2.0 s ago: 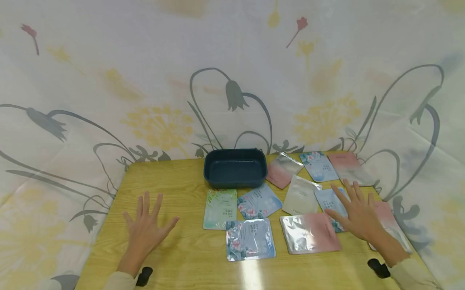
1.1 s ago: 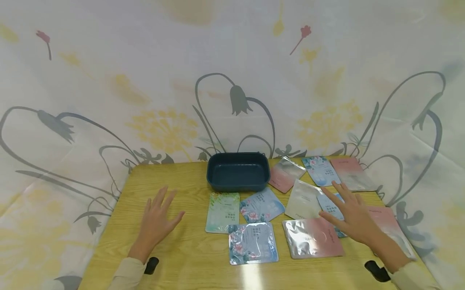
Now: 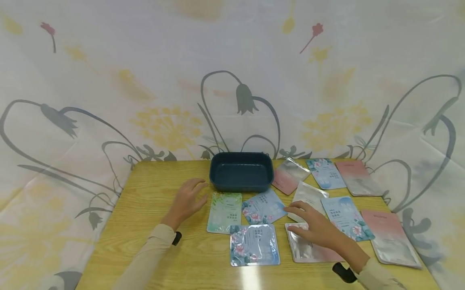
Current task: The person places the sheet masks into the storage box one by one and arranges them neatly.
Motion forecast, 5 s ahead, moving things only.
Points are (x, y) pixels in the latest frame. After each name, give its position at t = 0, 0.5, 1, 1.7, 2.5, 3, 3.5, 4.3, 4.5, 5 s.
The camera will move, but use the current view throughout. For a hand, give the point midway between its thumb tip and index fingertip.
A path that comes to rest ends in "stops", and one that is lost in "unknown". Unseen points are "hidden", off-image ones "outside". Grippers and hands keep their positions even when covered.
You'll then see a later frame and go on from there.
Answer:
blue floral sheet mask packet: (254, 245) (254, 245) (254, 245) (254, 245) (254, 245) (255, 241) (262, 230) (267, 199) (266, 195) (263, 186)
left hand: (210, 189) (221, 187) (225, 187) stops
right hand: (287, 218) (273, 221) (266, 229) (269, 229) (268, 229) (271, 225) (278, 213) (285, 186) (285, 182) (278, 174)

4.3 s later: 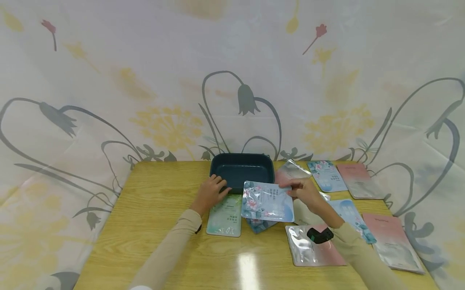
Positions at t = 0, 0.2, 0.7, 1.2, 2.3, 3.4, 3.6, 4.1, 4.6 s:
blue floral sheet mask packet: (267, 201) (267, 197) (263, 188) (255, 180) (246, 172) (240, 176) stops
right hand: (285, 188) (285, 184) (279, 176) (272, 168) (262, 162) (257, 169) (256, 168) (250, 168) (250, 173)

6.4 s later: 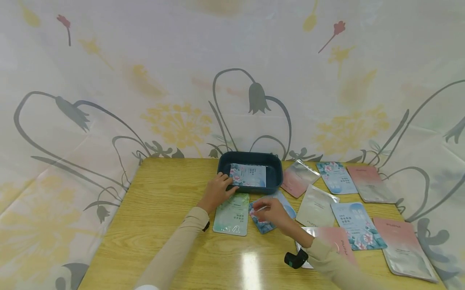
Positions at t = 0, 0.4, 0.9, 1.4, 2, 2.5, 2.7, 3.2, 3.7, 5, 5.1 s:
green sheet mask packet: (232, 214) (232, 214) (232, 214) (231, 215) (227, 218) (230, 217) (232, 217) (239, 221) (248, 222) (262, 204) (263, 202)
right hand: (255, 209) (251, 215) (245, 223) (243, 226) (243, 226) (245, 221) (249, 219) (259, 217) (268, 214) (284, 194) (284, 192)

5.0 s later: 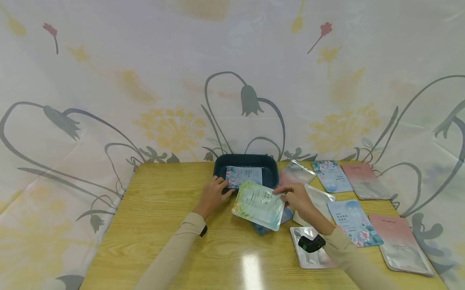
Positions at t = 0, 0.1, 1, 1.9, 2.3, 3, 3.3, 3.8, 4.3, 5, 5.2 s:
green sheet mask packet: (259, 205) (259, 204) (258, 181) (252, 174) (250, 173) (246, 173) (246, 174) (245, 174) stops
right hand: (280, 194) (280, 192) (278, 173) (271, 165) (267, 163) (262, 163) (262, 164) (262, 166) stops

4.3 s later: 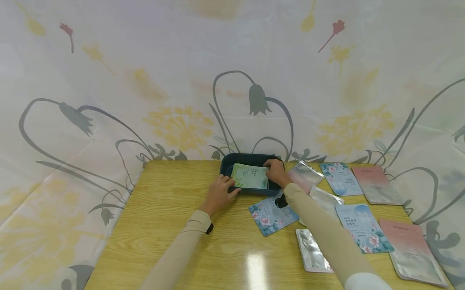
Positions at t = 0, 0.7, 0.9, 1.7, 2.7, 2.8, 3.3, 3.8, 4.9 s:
right hand: (268, 168) (269, 168) (271, 168) (284, 177) (292, 200) (292, 201) (289, 206) (288, 206) (286, 211)

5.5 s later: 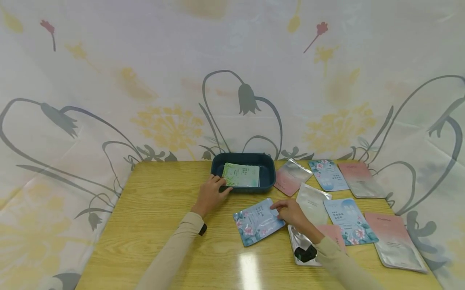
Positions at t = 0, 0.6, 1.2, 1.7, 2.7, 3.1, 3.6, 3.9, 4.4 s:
blue floral sheet mask packet: (259, 222) (261, 220) (261, 211) (262, 205) (256, 179) (252, 172) (248, 170) (245, 170) (243, 172)
right hand: (277, 212) (280, 211) (281, 203) (282, 198) (276, 177) (271, 171) (267, 169) (264, 167) (259, 168)

